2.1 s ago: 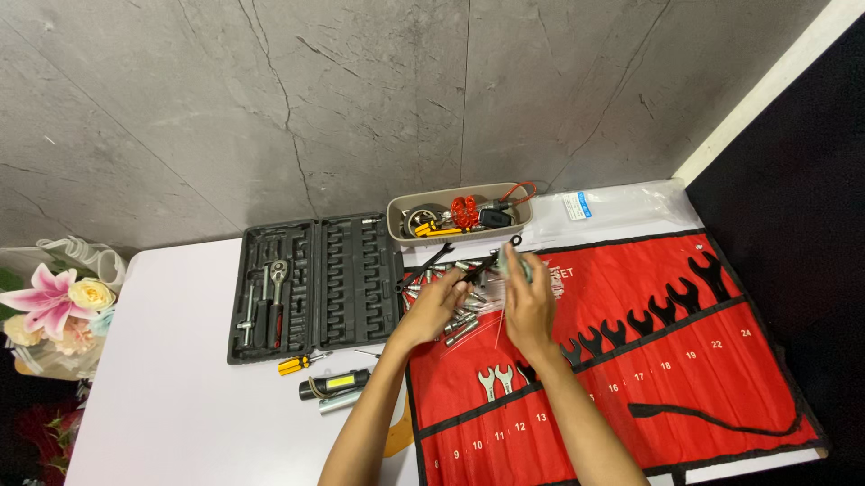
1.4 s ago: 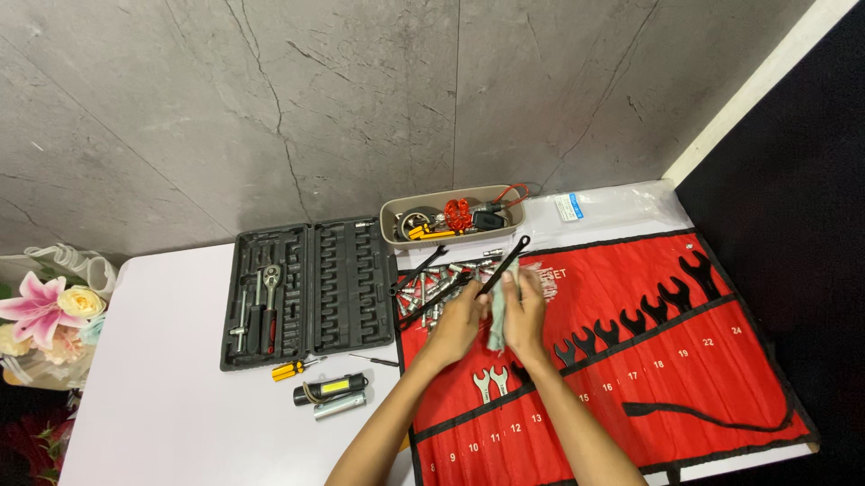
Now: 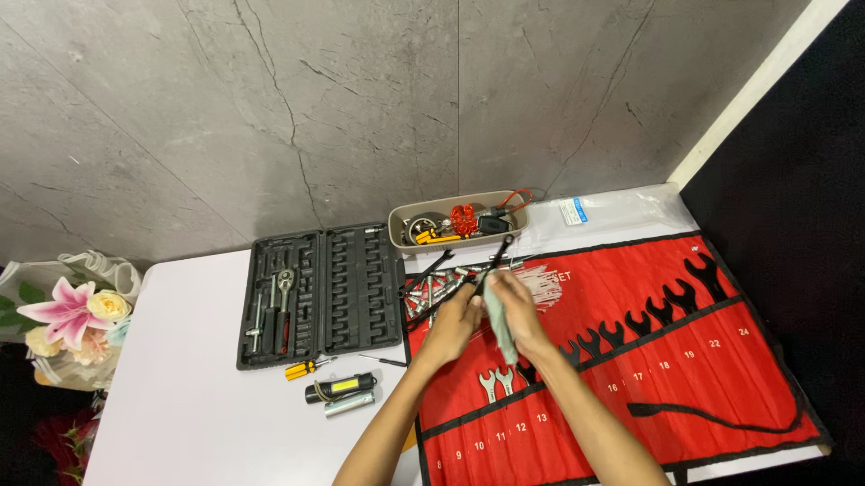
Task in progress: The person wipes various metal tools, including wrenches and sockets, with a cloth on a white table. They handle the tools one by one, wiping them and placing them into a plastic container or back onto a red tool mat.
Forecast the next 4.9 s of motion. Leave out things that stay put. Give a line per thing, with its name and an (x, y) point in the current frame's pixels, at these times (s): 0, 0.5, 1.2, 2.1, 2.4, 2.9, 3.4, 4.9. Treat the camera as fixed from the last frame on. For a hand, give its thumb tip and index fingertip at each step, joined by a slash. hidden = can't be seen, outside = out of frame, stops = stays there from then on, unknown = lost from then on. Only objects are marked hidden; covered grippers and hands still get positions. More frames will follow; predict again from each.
pale green cloth: (497, 313) (486, 330) (492, 329) (532, 315) (520, 296) (503, 311) (483, 329) (487, 337)
medium black combination wrench: (491, 267) (477, 278) (474, 274) (477, 292) (497, 288) (487, 285) (470, 287) (441, 366)
left hand: (479, 298)/(482, 305) (466, 308)/(470, 313) (467, 310)/(459, 310) (444, 287)/(442, 285) (483, 313)/(483, 322) (477, 310)/(479, 316) (459, 314)/(465, 321) (435, 366)/(435, 358)
right hand: (493, 280)/(483, 282) (475, 292)/(466, 288) (476, 289)/(470, 290) (503, 283)/(520, 295) (530, 251)/(521, 264) (501, 271)/(497, 282) (472, 290)/(469, 295) (449, 321)/(457, 320)

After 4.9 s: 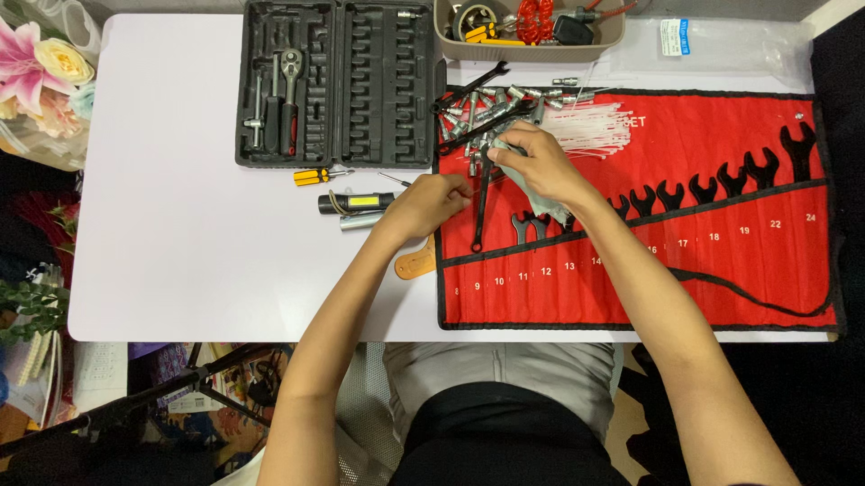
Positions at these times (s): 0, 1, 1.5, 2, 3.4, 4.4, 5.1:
pale green cloth: (530, 180) (543, 145) (530, 138) (538, 99) (575, 54) (563, 129) (537, 142)
medium black combination wrench: (481, 200) (485, 235) stops
longer black combination wrench: (482, 127) (482, 127) (482, 127) (517, 102) (533, 79) (531, 98) (538, 137)
left hand: (467, 202)/(466, 194) (470, 205)/(478, 190) (449, 149)/(457, 129) (478, 126)/(484, 120) (489, 121)/(496, 114) (493, 132)/(503, 131) (548, 80)/(526, 90)
right hand: (491, 154)/(498, 156) (530, 158)/(538, 126) (526, 152)/(532, 126) (536, 110)/(532, 87) (571, 73)/(567, 44) (578, 91)/(563, 82) (540, 101)/(524, 100)

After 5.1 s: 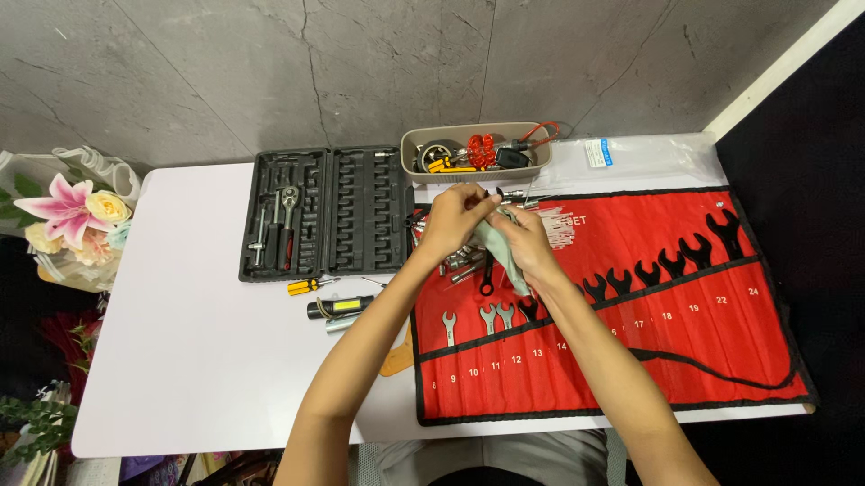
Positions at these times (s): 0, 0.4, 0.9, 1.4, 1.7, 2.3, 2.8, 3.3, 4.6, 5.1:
pale green cloth: (497, 247) (498, 280) (553, 236) (515, 261) (549, 216) (519, 233) (527, 222) (526, 220) (497, 286) (533, 275)
longer black combination wrench: (491, 246) (472, 215) (491, 214) (468, 229) (499, 225) (502, 215) (506, 215) (503, 216) (474, 219) (485, 231)
left hand: (497, 199)/(482, 206) (466, 178)/(455, 197) (455, 215)/(447, 227) (434, 199)/(433, 207) (470, 245)/(466, 255) (487, 248)/(493, 254) (489, 247)/(493, 252) (488, 248)/(491, 256) (474, 176)/(474, 186) (454, 193)/(457, 202)
right hand: (495, 215)/(482, 214) (480, 260)/(476, 266) (543, 209)/(540, 221) (501, 250)/(506, 254) (541, 184)/(544, 200) (517, 193)/(512, 205) (526, 180)/(519, 189) (521, 180)/(513, 190) (474, 262)/(468, 263) (510, 258)/(508, 263)

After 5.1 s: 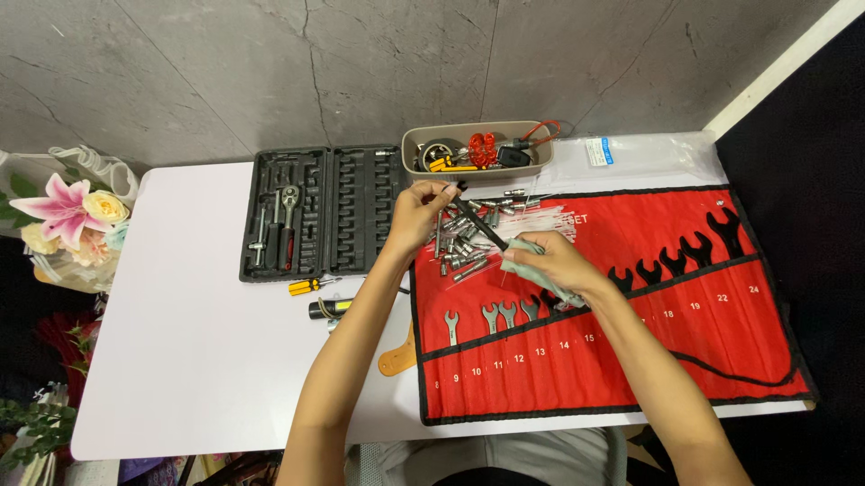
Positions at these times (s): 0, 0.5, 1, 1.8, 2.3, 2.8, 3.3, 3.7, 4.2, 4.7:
pale green cloth: (532, 271) (556, 241) (527, 188) (492, 200) (466, 199) (462, 196) (453, 210) (468, 206) (430, 227) (505, 222)
longer black combination wrench: (484, 227) (500, 226) (491, 212) (485, 191) (478, 167) (490, 176) (478, 175) (480, 200) (451, 210) (458, 224)
left hand: (453, 190)/(456, 198) (463, 229)/(465, 227) (466, 222)/(470, 217) (456, 207)/(461, 202) (443, 194)/(449, 186) (452, 198)/(457, 192) (447, 196)/(451, 192) (447, 216)/(451, 211) (421, 228)/(426, 223) (429, 251)/(436, 244)
right hand: (509, 254)/(507, 260) (539, 209)/(532, 217) (519, 184)/(533, 177) (495, 212)/(489, 187) (471, 209)/(467, 184) (466, 210)/(465, 187) (461, 223)/(457, 199) (470, 217)/(469, 196) (439, 238)/(432, 217) (489, 200)/(495, 193)

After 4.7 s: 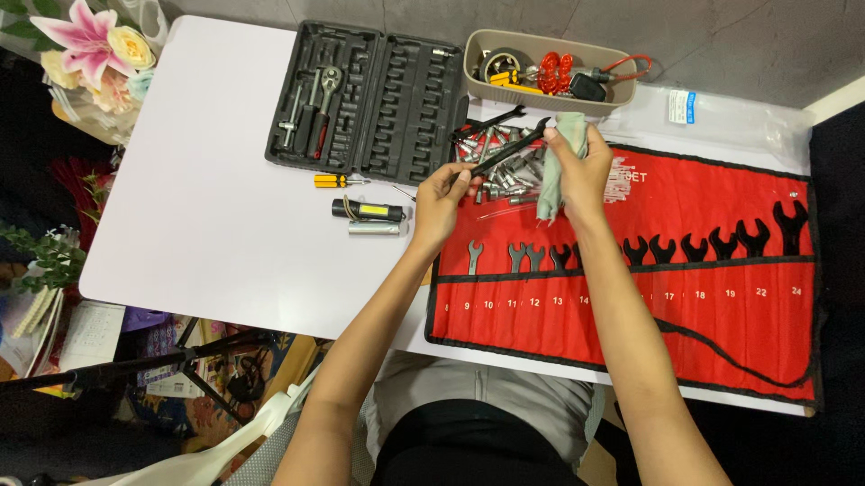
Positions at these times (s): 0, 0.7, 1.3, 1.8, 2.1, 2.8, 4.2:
pale green cloth: (558, 162) (552, 202) (536, 229) (571, 167) (558, 173) (601, 162) (523, 146)
longer black combination wrench: (506, 153) (505, 228) (500, 256) stops
small black combination wrench: (489, 123) (489, 123) (489, 123) (489, 123) (489, 123) (525, 111) (526, 140)
left hand: (468, 175)/(476, 169) (488, 213)/(494, 208) (489, 215)/(496, 210) (485, 236)/(500, 236) (495, 184)/(505, 176) (507, 122)/(503, 115) (505, 164)/(514, 154)
right hand: (549, 132)/(556, 126) (527, 192)/(527, 181) (515, 239)/(509, 224) (556, 176)/(575, 132) (548, 194)/(563, 146) (597, 165)/(610, 149) (528, 161)/(534, 139)

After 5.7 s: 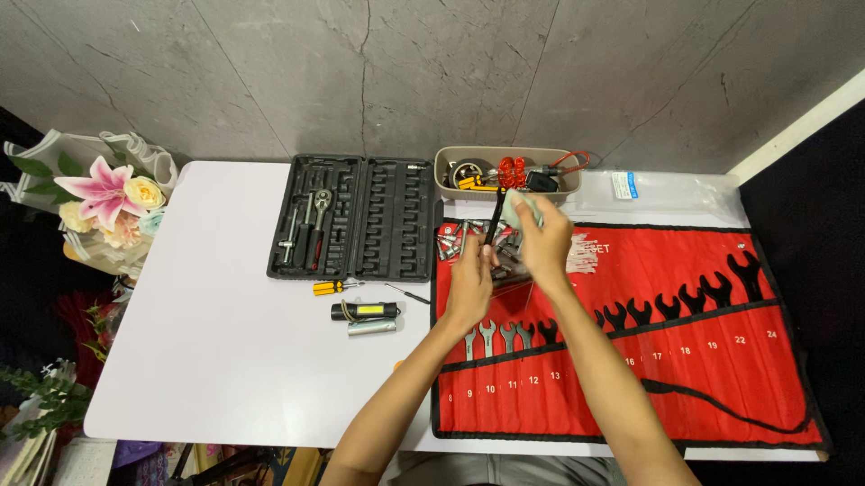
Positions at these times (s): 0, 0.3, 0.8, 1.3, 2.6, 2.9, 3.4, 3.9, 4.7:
pale green cloth: (516, 209) (513, 230) (518, 236) (528, 249) (499, 236) (480, 231) (475, 240) (487, 245) (499, 237)
small black combination wrench: (493, 221) (497, 215) (501, 216) (505, 228) (511, 218) (502, 214) stops
left hand: (486, 245)/(490, 244) (488, 243)/(492, 241) (495, 245)/(496, 243) (518, 194)/(502, 211) (478, 239)/(481, 245) (474, 238)/(476, 239) (473, 241)/(475, 243) (471, 239)/(473, 247) (477, 246)/(480, 258)
right hand: (517, 200)/(516, 198) (510, 217)/(506, 222) (499, 223)/(501, 225) (499, 243)/(503, 245) (514, 234)/(505, 219) (501, 245)/(484, 227) (503, 250)/(483, 232) (510, 248)/(491, 228) (513, 244)/(491, 229)

